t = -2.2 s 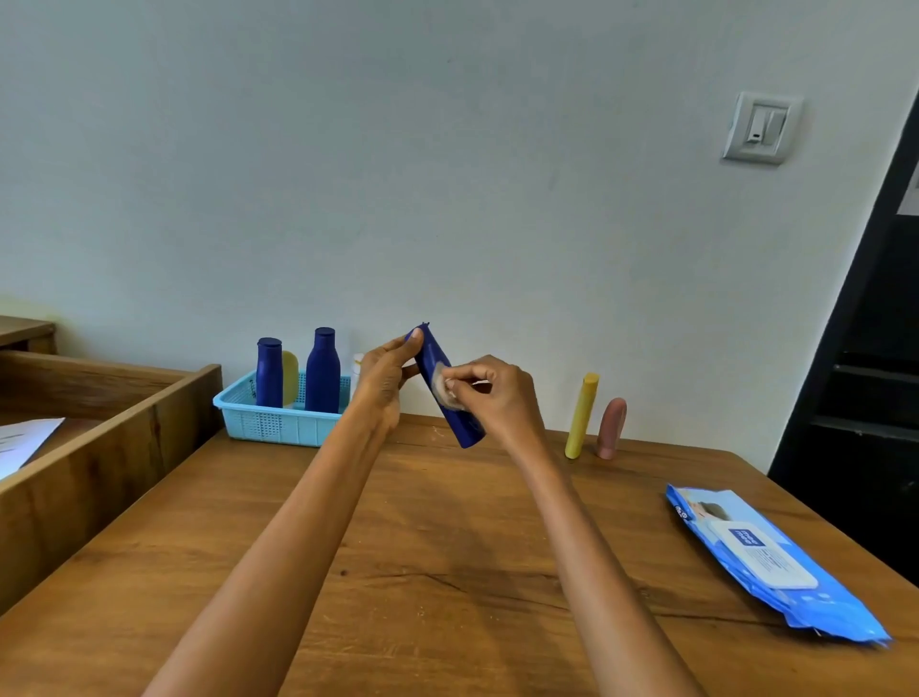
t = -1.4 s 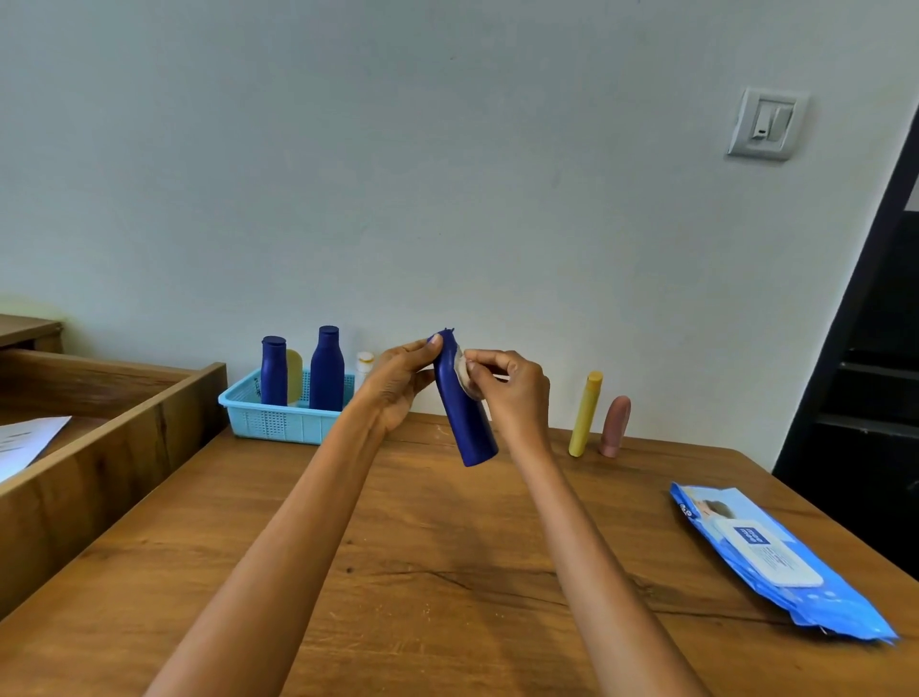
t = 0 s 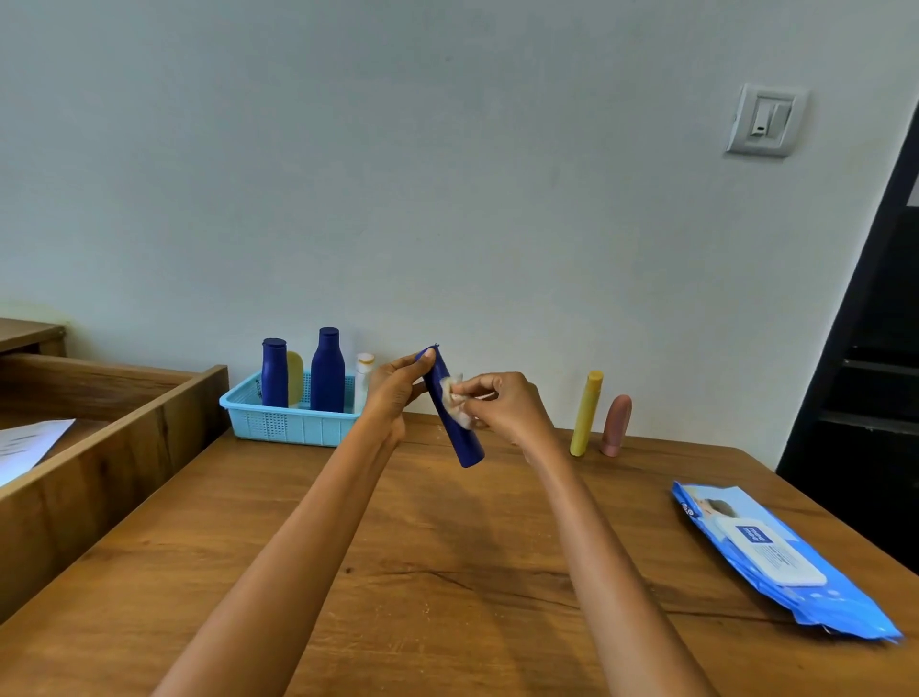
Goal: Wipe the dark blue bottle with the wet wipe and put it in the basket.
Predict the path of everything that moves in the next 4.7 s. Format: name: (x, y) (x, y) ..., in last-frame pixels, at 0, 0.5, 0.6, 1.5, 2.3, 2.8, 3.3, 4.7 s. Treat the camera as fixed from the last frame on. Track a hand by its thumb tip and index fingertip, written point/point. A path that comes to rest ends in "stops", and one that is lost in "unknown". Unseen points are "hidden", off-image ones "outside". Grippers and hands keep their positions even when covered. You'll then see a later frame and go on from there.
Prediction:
crumpled white wet wipe: (454, 401) (454, 377) (441, 389) (441, 373) (438, 376) (477, 390) hidden (487, 419)
left hand: (434, 353)/(434, 357) (446, 355)/(450, 361) (434, 353)/(435, 360) (439, 353)/(435, 361) (431, 346)/(430, 350) (433, 339)/(440, 339) (438, 346)/(448, 345) (461, 364)/(457, 351)
right hand: (457, 399)/(451, 387) (449, 373)/(449, 360) (442, 388)/(436, 376) (449, 387)/(436, 367) (449, 388)/(435, 367) (478, 385)/(464, 382) (458, 402)/(454, 391) (483, 409)/(471, 410)

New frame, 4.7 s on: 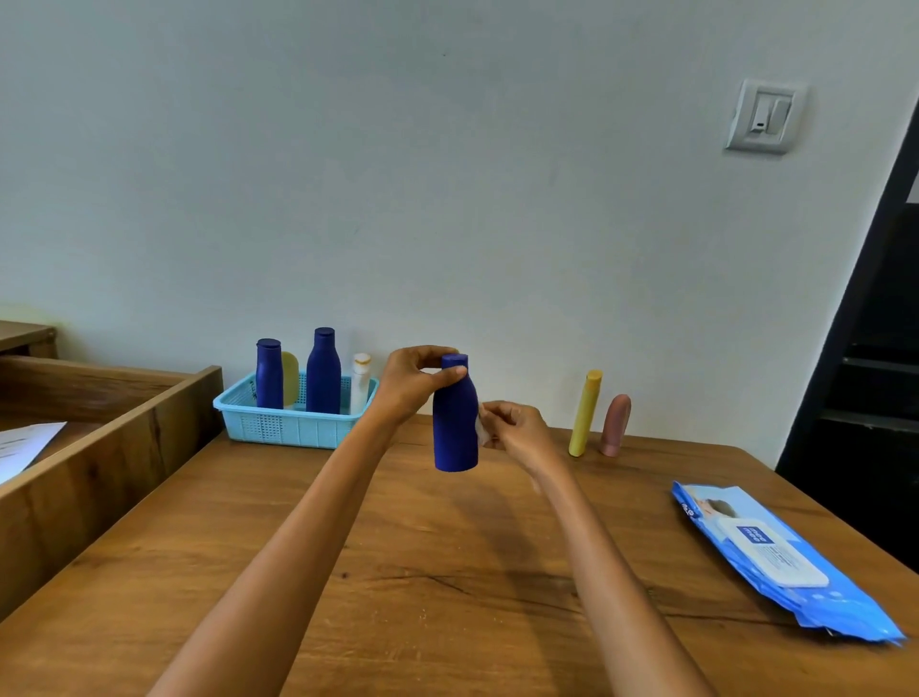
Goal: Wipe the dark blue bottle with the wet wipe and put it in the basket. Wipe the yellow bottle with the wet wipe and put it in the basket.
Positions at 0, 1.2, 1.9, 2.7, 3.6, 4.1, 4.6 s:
dark blue bottle: (455, 414) (434, 403) (399, 385) (305, 374) (302, 382) stops
crumpled white wet wipe: (485, 420) (438, 402) (458, 400) (344, 367) (466, 389) (536, 377) (606, 365)
slim yellow bottle: (584, 414) (584, 414) (584, 414) (584, 414) (584, 414) (573, 411) (562, 408)
left hand: (459, 365)/(455, 351) (426, 357)/(410, 354) (391, 341)/(373, 334) (312, 339)/(302, 332) (431, 374)/(422, 364) unknown
right hand: (482, 410)/(470, 411) (437, 405)/(436, 394) (463, 390)/(462, 382) (345, 370)/(342, 357) (473, 388)/(473, 384) unknown

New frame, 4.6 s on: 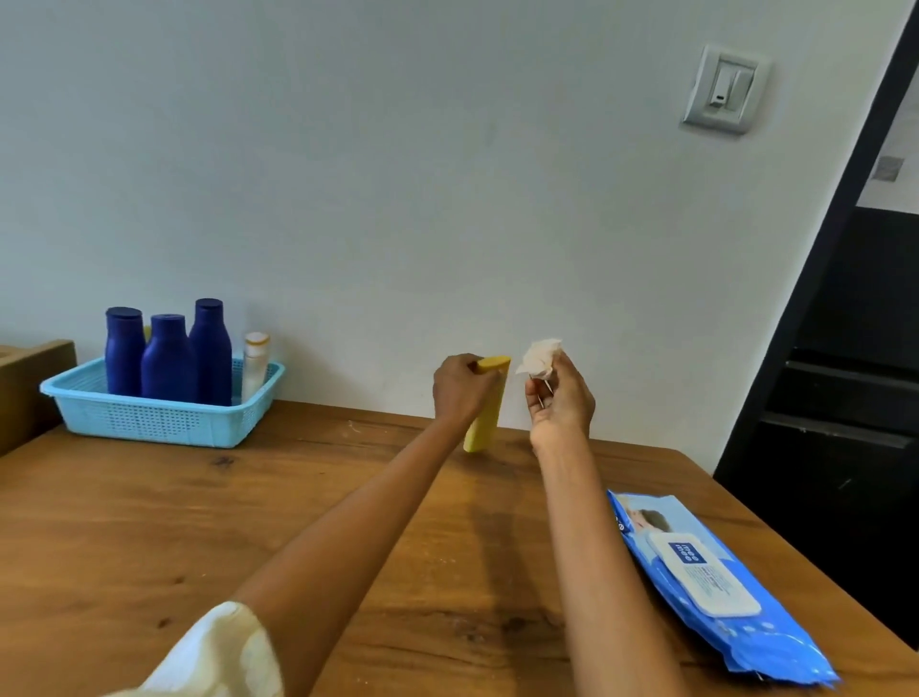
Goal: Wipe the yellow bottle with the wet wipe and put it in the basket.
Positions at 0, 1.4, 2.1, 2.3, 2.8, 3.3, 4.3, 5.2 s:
crumpled white wet wipe: (538, 358) (396, 430) (385, 390) (361, 357) (345, 336) (334, 337) (386, 396) (367, 354)
slim yellow bottle: (487, 405) (379, 457) (363, 421) (350, 386) (324, 370) (322, 372) (307, 363) (349, 418)
left hand: (495, 367)/(489, 369) (383, 416)/(383, 391) (346, 360)/(369, 346) (328, 326)/(354, 317) (309, 299)/(338, 294) (304, 301)/(335, 297) (278, 300)/(306, 287) (340, 345)/(366, 343)
right hand: (550, 353)/(546, 355) (392, 403)/(384, 405) (392, 372)/(375, 363) (373, 344)/(346, 334) (361, 327)/(333, 306) (343, 328)/(324, 306) (394, 380)/(372, 370) (379, 345)/(372, 319)

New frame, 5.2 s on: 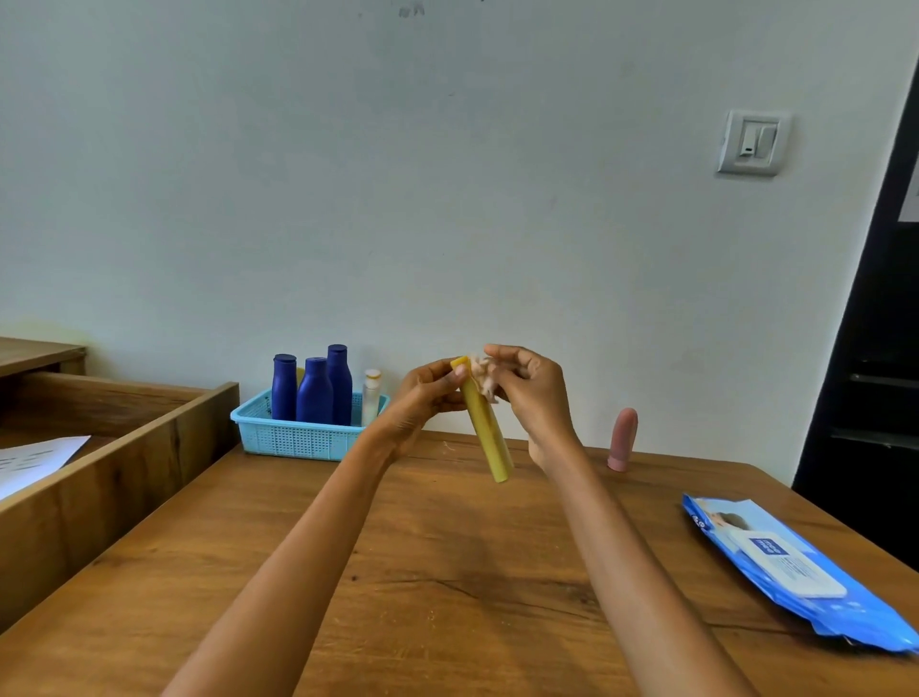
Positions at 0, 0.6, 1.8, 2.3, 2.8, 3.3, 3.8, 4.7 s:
crumpled white wet wipe: (484, 375) (493, 435) (466, 435) (469, 381) (493, 392) (479, 426) (476, 389) (459, 368)
slim yellow bottle: (482, 420) (457, 404) (449, 409) (473, 425) (485, 420) (450, 399) (472, 419) (457, 403)
left hand: (466, 369)/(480, 368) (435, 358)/(442, 349) (436, 362)/(433, 363) (456, 375)/(469, 377) (462, 371)/(476, 365) (428, 352)/(429, 355) (467, 364)/(458, 366) (453, 353)/(450, 364)
right hand: (493, 368)/(487, 349) (495, 434)/(481, 423) (462, 441)/(468, 433) (479, 374)/(475, 365) (493, 379)/(489, 390) (481, 416)/(484, 431) (474, 380)/(474, 370) (460, 388)/(457, 350)

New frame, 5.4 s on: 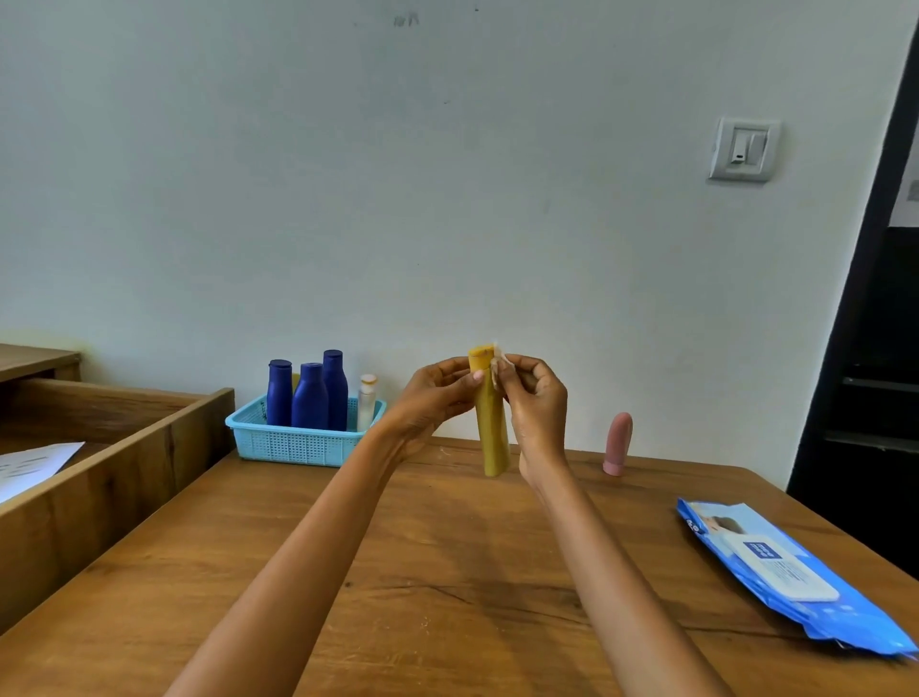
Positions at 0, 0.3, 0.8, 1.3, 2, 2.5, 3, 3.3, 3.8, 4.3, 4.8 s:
crumpled white wet wipe: (500, 365) (483, 376) (478, 384) (458, 384) (469, 417) (461, 420) (456, 399) (475, 424) (464, 440) (493, 372) (460, 388)
slim yellow bottle: (488, 411) (477, 415) (473, 406) (464, 397) (457, 405) (449, 401) (452, 397) (443, 391) (438, 392) (469, 420) (456, 409)
left hand: (484, 375)/(492, 366) (474, 372)/(479, 364) (466, 364)/(475, 357) (451, 355)/(462, 352) (449, 366)/(456, 362) (440, 362)/(445, 359) (440, 359)/(448, 359) (428, 356)/(431, 354) (419, 354)/(426, 351) (460, 379)/(473, 378) (444, 368)/(460, 369)
right hand: (500, 357)/(502, 355) (484, 364)/(480, 364) (483, 371)/(481, 366) (467, 374)/(460, 364) (471, 396)/(462, 396) (466, 402)/(454, 399) (466, 388)/(456, 375) (478, 413)/(473, 399) (463, 422)/(459, 406) (506, 367)/(503, 356) (461, 398)/(459, 379)

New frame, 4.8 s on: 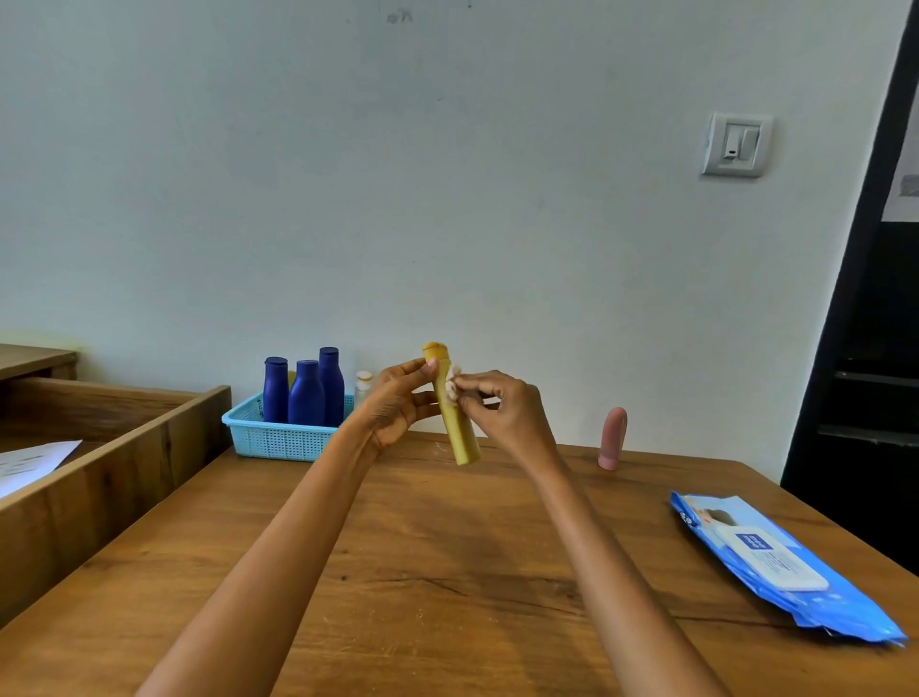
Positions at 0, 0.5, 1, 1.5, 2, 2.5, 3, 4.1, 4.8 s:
crumpled white wet wipe: (454, 384) (451, 367) (458, 442) (458, 366) (457, 429) (473, 407) (472, 443) (448, 411) (449, 384)
slim yellow bottle: (451, 404) (458, 416) (427, 403) (463, 430) (432, 398) (454, 400) (455, 399) (429, 393) (451, 411)
left hand: (438, 364)/(454, 365) (451, 377)/(461, 382) (419, 365)/(412, 375) (456, 385)/(472, 383) (423, 361)/(424, 360) (441, 360)/(440, 335) (449, 359)/(438, 333) (424, 354)/(407, 362) (449, 368)/(443, 370)
right hand: (455, 393)/(453, 374) (454, 382)/(451, 356) (452, 431)/(464, 440) (470, 374)/(465, 347) (455, 421)/(455, 424) (474, 398)/(461, 400) (474, 431)/(464, 438) (452, 423)/(447, 403) (453, 403)/(453, 382)

